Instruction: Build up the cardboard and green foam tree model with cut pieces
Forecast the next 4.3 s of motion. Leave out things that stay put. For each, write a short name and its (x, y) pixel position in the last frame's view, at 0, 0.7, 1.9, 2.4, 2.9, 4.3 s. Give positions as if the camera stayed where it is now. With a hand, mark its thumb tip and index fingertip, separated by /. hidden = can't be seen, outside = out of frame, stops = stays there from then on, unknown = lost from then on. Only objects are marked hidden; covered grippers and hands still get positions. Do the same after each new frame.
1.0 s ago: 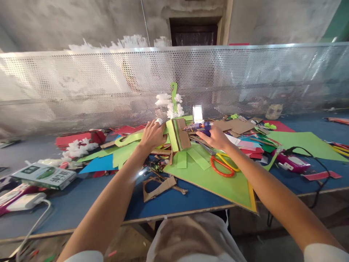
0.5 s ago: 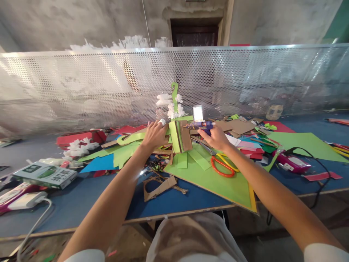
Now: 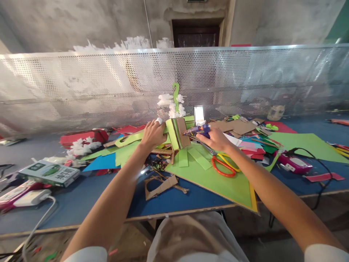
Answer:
green and brown cardboard model: (177, 133) (178, 133) (171, 131) (171, 130) (170, 131) (180, 137)
blue hot glue gun: (204, 131) (203, 131) (201, 134) (203, 133) (204, 133) (211, 126)
left hand: (164, 133)/(164, 127) (163, 133)/(164, 127) (160, 132)/(159, 126) (159, 132)/(157, 126) (158, 133)/(157, 126) (165, 134)/(166, 128)
right hand: (197, 136)/(201, 140) (195, 135)/(199, 139) (195, 139)/(199, 141) (197, 138)/(202, 141) (198, 137)/(201, 139) (202, 128)/(203, 130)

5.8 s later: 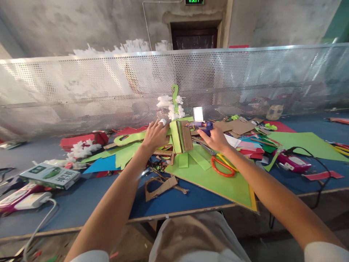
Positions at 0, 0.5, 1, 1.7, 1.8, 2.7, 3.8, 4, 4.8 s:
green and brown cardboard model: (181, 137) (179, 135) (179, 135) (179, 135) (179, 135) (177, 134) (176, 132) stops
blue hot glue gun: (206, 127) (206, 128) (205, 129) (205, 129) (207, 127) (203, 130) (205, 129) (206, 128) (202, 134)
right hand: (198, 130)/(199, 131) (198, 131)/(199, 134) (197, 133)/(198, 133) (197, 131)/(199, 134) (198, 129)/(200, 133) (197, 133)/(200, 137) (198, 131)/(199, 133) (198, 131)/(200, 134) (195, 137)/(199, 138)

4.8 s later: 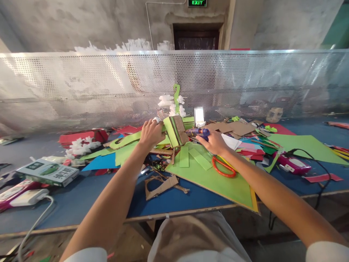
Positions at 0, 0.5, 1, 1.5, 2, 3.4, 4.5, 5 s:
green and brown cardboard model: (176, 131) (175, 131) (175, 130) (175, 130) (175, 132) (174, 143) stops
blue hot glue gun: (203, 134) (205, 132) (206, 131) (205, 131) (205, 130) (210, 128) (205, 134) (205, 135)
left hand: (162, 132)/(162, 126) (162, 132)/(161, 125) (162, 132)/(161, 125) (162, 132)/(161, 126) (162, 134)/(161, 128) (162, 135)/(159, 132) (200, 133)/(199, 134) (199, 136)/(198, 136)
right hand: (196, 137)/(200, 138) (198, 134)/(200, 135) (198, 134)/(198, 134) (199, 134)/(205, 140) (198, 134)/(205, 140) (204, 136)/(209, 139) (214, 118)/(213, 119) (216, 123)/(214, 123)

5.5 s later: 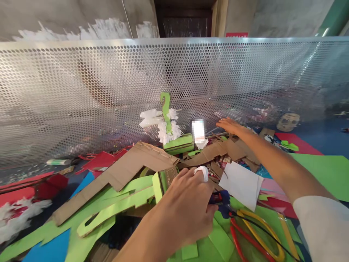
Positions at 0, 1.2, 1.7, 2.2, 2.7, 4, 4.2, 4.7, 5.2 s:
blue hot glue gun: (222, 202) (220, 197) (215, 201) (212, 201) (213, 208) (226, 193) (226, 191) (216, 188) (217, 189)
long white glue stick: hidden (276, 168) (291, 173) (288, 174) (284, 173) (322, 219) (341, 205) (327, 193) (328, 185)
left hand: (213, 206)/(209, 199) (215, 207)/(206, 190) (208, 209)/(202, 191) (207, 208)/(200, 191) (210, 216)/(201, 200) (210, 186)/(200, 163) (160, 180)/(152, 163) (154, 195)/(153, 175) (151, 188)/(146, 173)
right hand: (225, 128)/(218, 125) (242, 172)/(229, 169) (243, 179)/(229, 177) (240, 180)/(224, 177) (242, 179)/(219, 178) (214, 215)/(206, 199) (220, 207)/(213, 200) (206, 199)/(214, 202) (207, 202)/(207, 198)

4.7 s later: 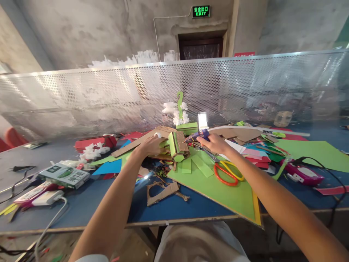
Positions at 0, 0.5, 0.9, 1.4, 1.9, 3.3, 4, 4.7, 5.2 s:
green and brown cardboard model: (178, 144) (177, 143) (176, 141) (175, 137) (175, 137) (173, 139) stops
blue hot glue gun: (203, 135) (203, 136) (202, 139) (204, 135) (202, 138) hidden (210, 146) (213, 149) (213, 149)
long white glue stick: (258, 129) (258, 124) (262, 130) (266, 132) (262, 133) hidden (245, 136) hidden hidden
left hand: (167, 150)/(167, 141) (166, 145)/(164, 138) (164, 143)/(161, 137) (164, 140)/(161, 132) (164, 139)/(161, 131) (162, 142)/(159, 136) stops
right hand: (196, 138)/(203, 146) (197, 140)/(199, 145) (197, 142)/(195, 143) (197, 138)/(199, 141) (196, 139)/(200, 144) unknown

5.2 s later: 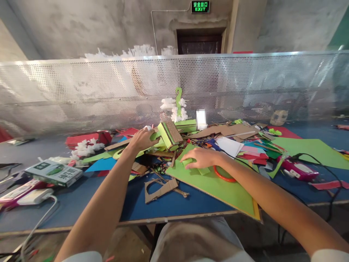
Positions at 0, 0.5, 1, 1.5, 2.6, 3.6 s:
green and brown cardboard model: (170, 135) (170, 135) (172, 135) (180, 136) (185, 137) (185, 135)
green rectangular strip: (187, 161) (188, 169) (188, 168) (198, 140) (194, 136) (193, 134)
left hand: (158, 138)/(155, 133) (158, 138)/(155, 133) (159, 139)/(156, 133) (166, 137)/(164, 130) (172, 138)/(170, 131) (172, 137)/(170, 129)
right hand: (185, 170)/(180, 164) (184, 173)/(178, 160) (184, 166)/(178, 150) (199, 129)/(200, 127) (197, 142)/(189, 127) (192, 144)/(189, 123)

